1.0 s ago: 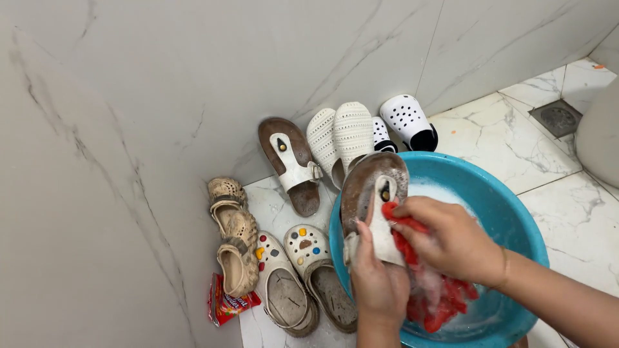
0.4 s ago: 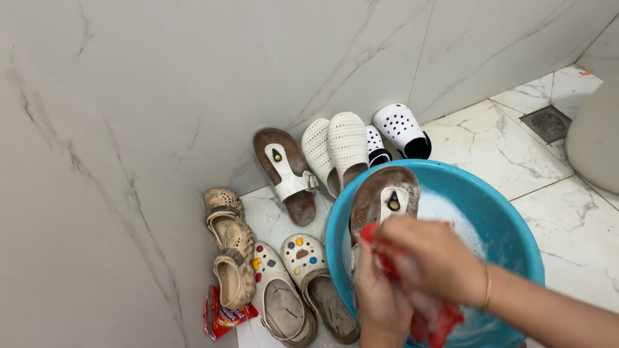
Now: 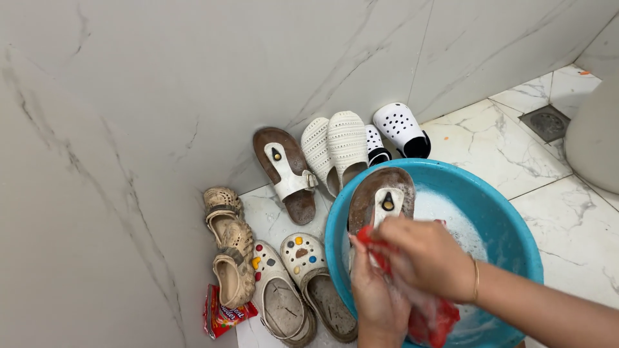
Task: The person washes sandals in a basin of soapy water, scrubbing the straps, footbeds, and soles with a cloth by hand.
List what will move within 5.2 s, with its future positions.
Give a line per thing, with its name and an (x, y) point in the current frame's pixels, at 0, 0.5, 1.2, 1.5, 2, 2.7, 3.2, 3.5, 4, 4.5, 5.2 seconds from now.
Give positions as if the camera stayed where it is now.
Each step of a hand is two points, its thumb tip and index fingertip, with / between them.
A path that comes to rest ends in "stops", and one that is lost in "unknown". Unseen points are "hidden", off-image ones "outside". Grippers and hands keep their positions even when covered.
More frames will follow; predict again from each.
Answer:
brown sandal with white strap: (377, 222) (370, 232) (375, 232) (380, 232) (376, 236) (371, 242) (358, 200) (358, 210) (369, 216) (373, 217) (380, 216)
red cloth: (426, 304) (425, 285) (426, 279) (435, 271) (442, 291) (422, 257) (448, 281) (435, 287) (413, 244) (419, 257) (429, 265)
left hand: (350, 238)/(386, 216) (353, 234)/(388, 209) (367, 235)/(378, 213) (371, 236)/(378, 211) (403, 246)/(398, 213) (383, 238)/(381, 211) (329, 198)/(342, 177) (350, 199)/(352, 193) (365, 210)/(369, 202) (370, 214)/(382, 193) (376, 212)/(386, 190)
right hand: (387, 252)/(377, 240) (391, 212)/(389, 199) (399, 208)/(400, 197) (407, 209)/(404, 193) (399, 210)/(401, 197) (406, 198)/(407, 187) (448, 233)/(443, 219) (412, 247)/(400, 244) (397, 190)/(394, 177) (404, 192)/(406, 181) (414, 182)/(414, 168)

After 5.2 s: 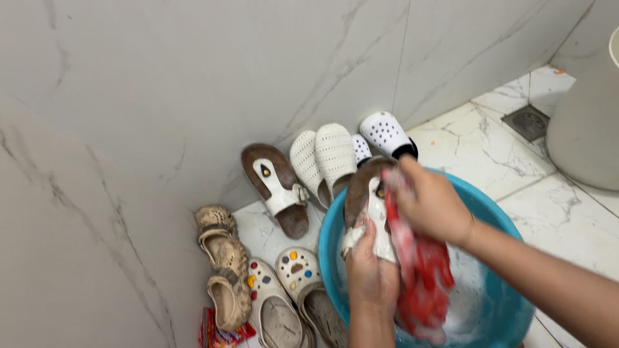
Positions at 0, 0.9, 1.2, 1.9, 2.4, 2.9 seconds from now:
brown sandal with white strap: (370, 220) (370, 217) (375, 217) (359, 206) stops
red cloth: (421, 266) (423, 287) (427, 297) (439, 273) stops
left hand: (366, 217)/(375, 195) (355, 217)/(380, 197) (355, 221)/(381, 199) (321, 215)/(358, 184) (318, 218)/(354, 185) (321, 218)/(359, 187)
right hand: (401, 185)/(401, 171) (385, 210)/(389, 197) (382, 219)/(391, 212) (414, 227)/(368, 204) (409, 228)/(366, 199) (408, 230)/(358, 200)

